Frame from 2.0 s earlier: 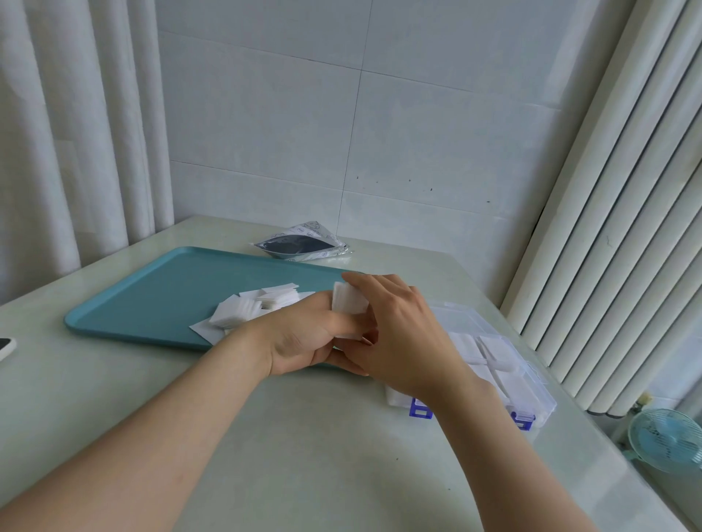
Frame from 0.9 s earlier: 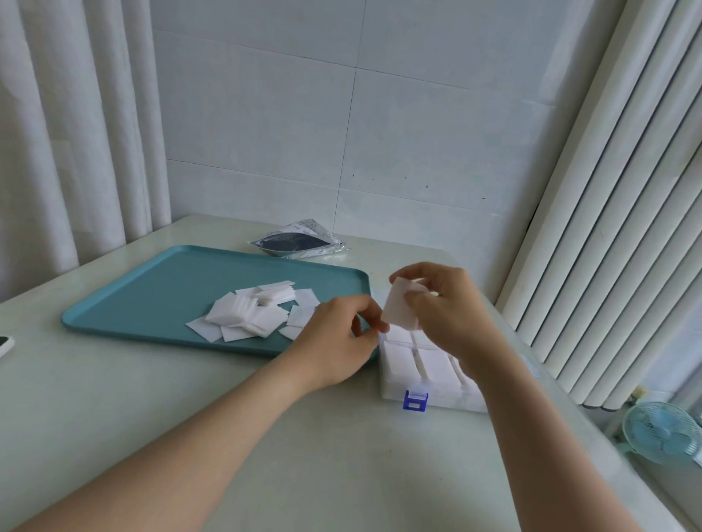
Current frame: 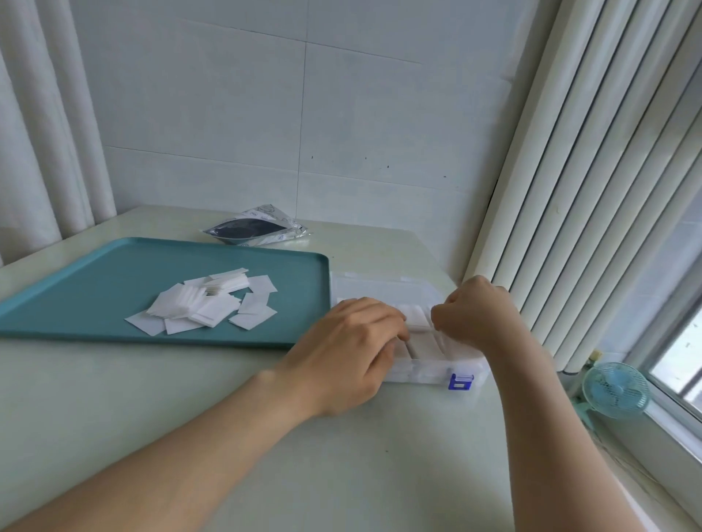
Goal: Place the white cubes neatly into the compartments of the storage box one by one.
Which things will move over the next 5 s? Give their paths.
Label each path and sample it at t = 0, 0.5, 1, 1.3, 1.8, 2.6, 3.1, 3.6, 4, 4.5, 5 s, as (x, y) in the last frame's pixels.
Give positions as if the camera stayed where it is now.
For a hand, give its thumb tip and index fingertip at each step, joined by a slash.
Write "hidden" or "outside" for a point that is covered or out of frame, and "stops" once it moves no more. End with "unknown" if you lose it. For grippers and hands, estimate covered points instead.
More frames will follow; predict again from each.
stack of white square pads: (177, 302) (177, 302) (177, 302) (177, 302) (211, 298) (267, 292) (284, 265) (285, 286) (282, 284) (274, 296) (269, 294)
left hand: (384, 340)/(400, 339) (388, 351)/(418, 348) (360, 310)/(372, 314) (272, 293)/(276, 282) (221, 303)/(215, 283) (214, 290)/(223, 254) (258, 259)/(269, 250) (288, 284)/(313, 278) (280, 279)/(308, 279) (291, 284)/(311, 283) (304, 285)/(311, 282)
right hand: (448, 316)/(457, 323) (471, 329)/(453, 322) (424, 304)/(408, 298) (345, 303)/(326, 290) (258, 316)/(270, 301) (295, 300)/(271, 268) (308, 272)/(291, 253) (300, 263)/(276, 256) (313, 255)/(297, 251) (297, 275)/(271, 250) (258, 322)/(255, 258)

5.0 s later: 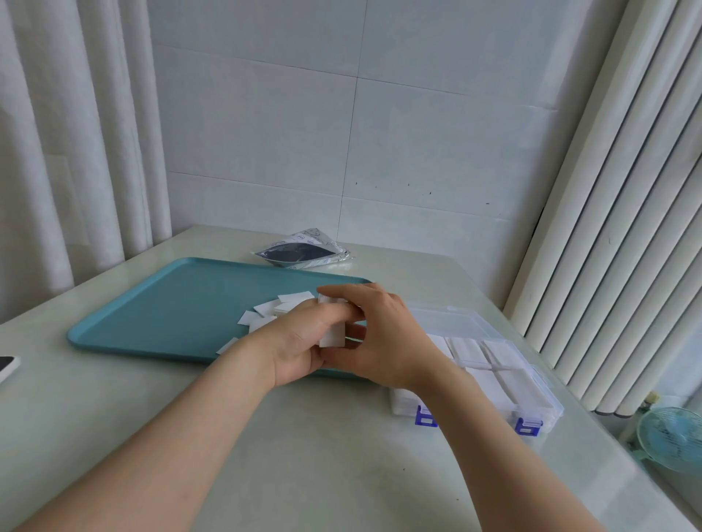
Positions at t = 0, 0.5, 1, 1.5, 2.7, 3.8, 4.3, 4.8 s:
stack of white square pads: (332, 324) (343, 315) (429, 305) (415, 335) hidden hidden hidden hidden
stack of white square pads: hidden hidden (267, 332) (267, 332) hidden (354, 297) (360, 313) (353, 318)
left hand: (366, 316)/(374, 314) (365, 330)/(376, 333) (369, 334)/(391, 331) (390, 342)/(399, 317) (290, 319)/(273, 307) (351, 286)/(360, 283) (352, 306)/(369, 307) (366, 312)/(384, 320)
right hand: (322, 352)/(319, 287) (352, 310)/(334, 300) (434, 288)/(417, 282) (412, 317)/(410, 307) (365, 329)/(347, 321) (358, 307)/(367, 279) (383, 302)/(374, 297) (355, 348)/(349, 279)

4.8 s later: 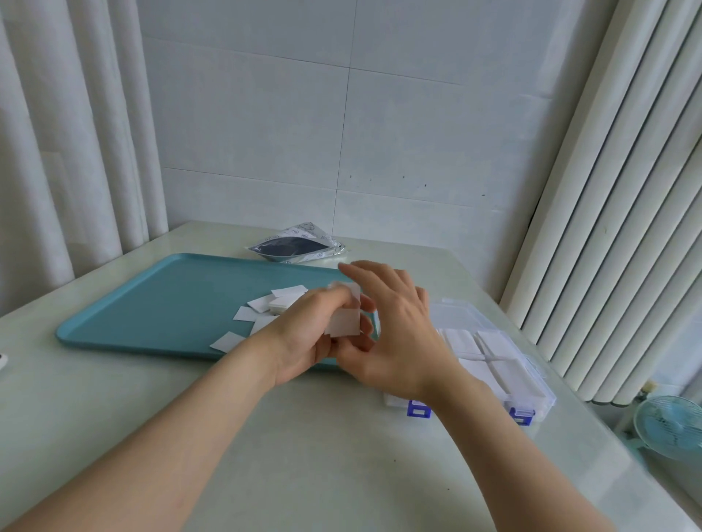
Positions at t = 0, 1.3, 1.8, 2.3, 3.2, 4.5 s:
stack of white square pads: (343, 310) (362, 306) (418, 345) (413, 367) (390, 383) (390, 383)
stack of white square pads: hidden (271, 330) (271, 330) (271, 330) hidden (291, 327)
left hand: (357, 304)/(376, 312) (382, 319)/(393, 311) (382, 350)/(390, 346) (391, 347)/(390, 341) (302, 321)/(283, 310) (264, 288)/(254, 288)
right hand: (346, 340)/(339, 271) (377, 299)/(359, 290) (421, 325)/(398, 326) (409, 356)/(410, 348) (371, 317)/(359, 314) (316, 330)/(317, 319)

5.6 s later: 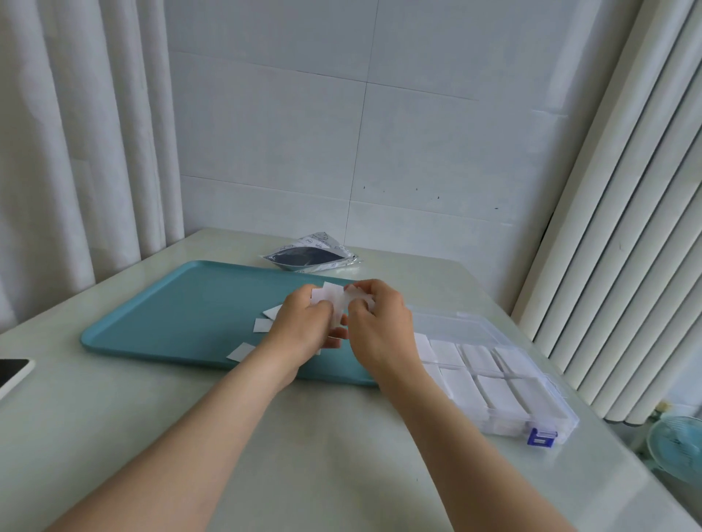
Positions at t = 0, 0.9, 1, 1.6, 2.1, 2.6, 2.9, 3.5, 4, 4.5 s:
stack of white square pads: (335, 302) (337, 314) (341, 319) (334, 314) (335, 321) (352, 322) (403, 313) (471, 386) (467, 389) hidden
left hand: (321, 311)/(338, 304) (347, 314)/(350, 302) (356, 319)/(357, 309) (369, 306)/(372, 306) (366, 307)/(375, 313) (378, 335)/(383, 327) (388, 340)/(384, 326) (414, 367)/(426, 379) (429, 380)/(433, 381) (368, 336)/(368, 329)
right hand: (364, 307)/(346, 287) (340, 349)/(334, 272) (338, 346)/(336, 284) (320, 341)/(329, 281) (317, 349)/(325, 297) (364, 312)/(347, 311) (418, 292)/(401, 290) (470, 360)/(443, 364) (461, 373)/(467, 381) (426, 330)/(427, 338)

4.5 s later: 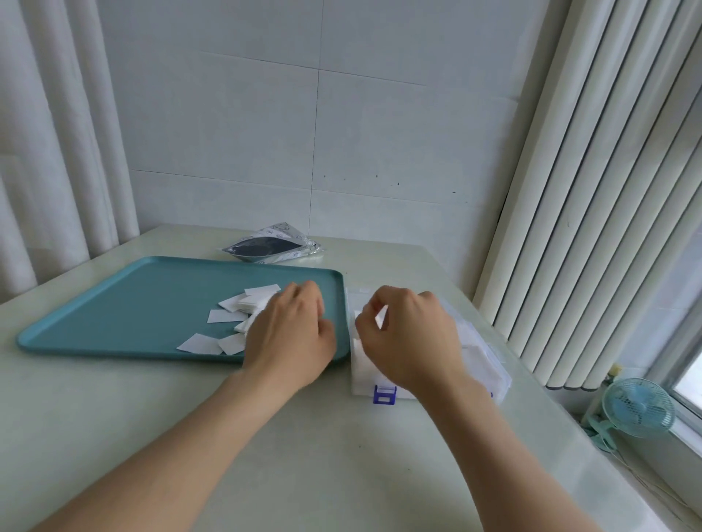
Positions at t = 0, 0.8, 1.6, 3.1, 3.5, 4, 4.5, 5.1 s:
stack of white square pads: (230, 343) hidden (308, 292) (343, 311) (332, 316) (332, 309) (403, 317) (397, 331)
left hand: (317, 318)/(316, 311) (261, 341)/(253, 316) (299, 290)/(312, 270) (355, 292)/(354, 299) (348, 300)/(366, 313) (335, 320)/(357, 296) (369, 337)/(378, 325) (371, 354)/(383, 341)
right hand: (369, 307)/(373, 315) (316, 329)/(317, 335) (331, 308)/(332, 300) (357, 294)/(356, 284) (335, 344)/(329, 287) (351, 307)/(337, 299) (417, 297)/(406, 288) (403, 320)/(393, 322)

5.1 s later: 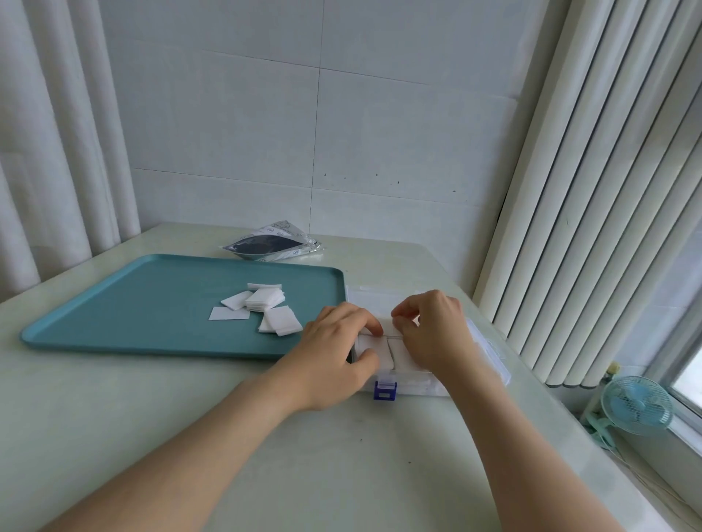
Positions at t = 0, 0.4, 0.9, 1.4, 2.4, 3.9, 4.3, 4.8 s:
stack of white square pads: (281, 320) (288, 322) (296, 324) (308, 331) (333, 313) (419, 311) (428, 313) (432, 327)
left hand: (371, 350)/(383, 337) (325, 313)/(331, 311) (299, 323)/(296, 318) (306, 326)/(303, 318) (353, 315)/(367, 310) (372, 341)/(387, 342) (376, 337)/(386, 348) (395, 345)/(397, 348)
right hand: (403, 317)/(394, 319) (403, 304)/(384, 308) (354, 323)/(332, 323) (355, 322)/(334, 323) (316, 334)/(335, 266) (442, 304)/(410, 287) (450, 307)/(432, 286) (431, 315)/(427, 298)

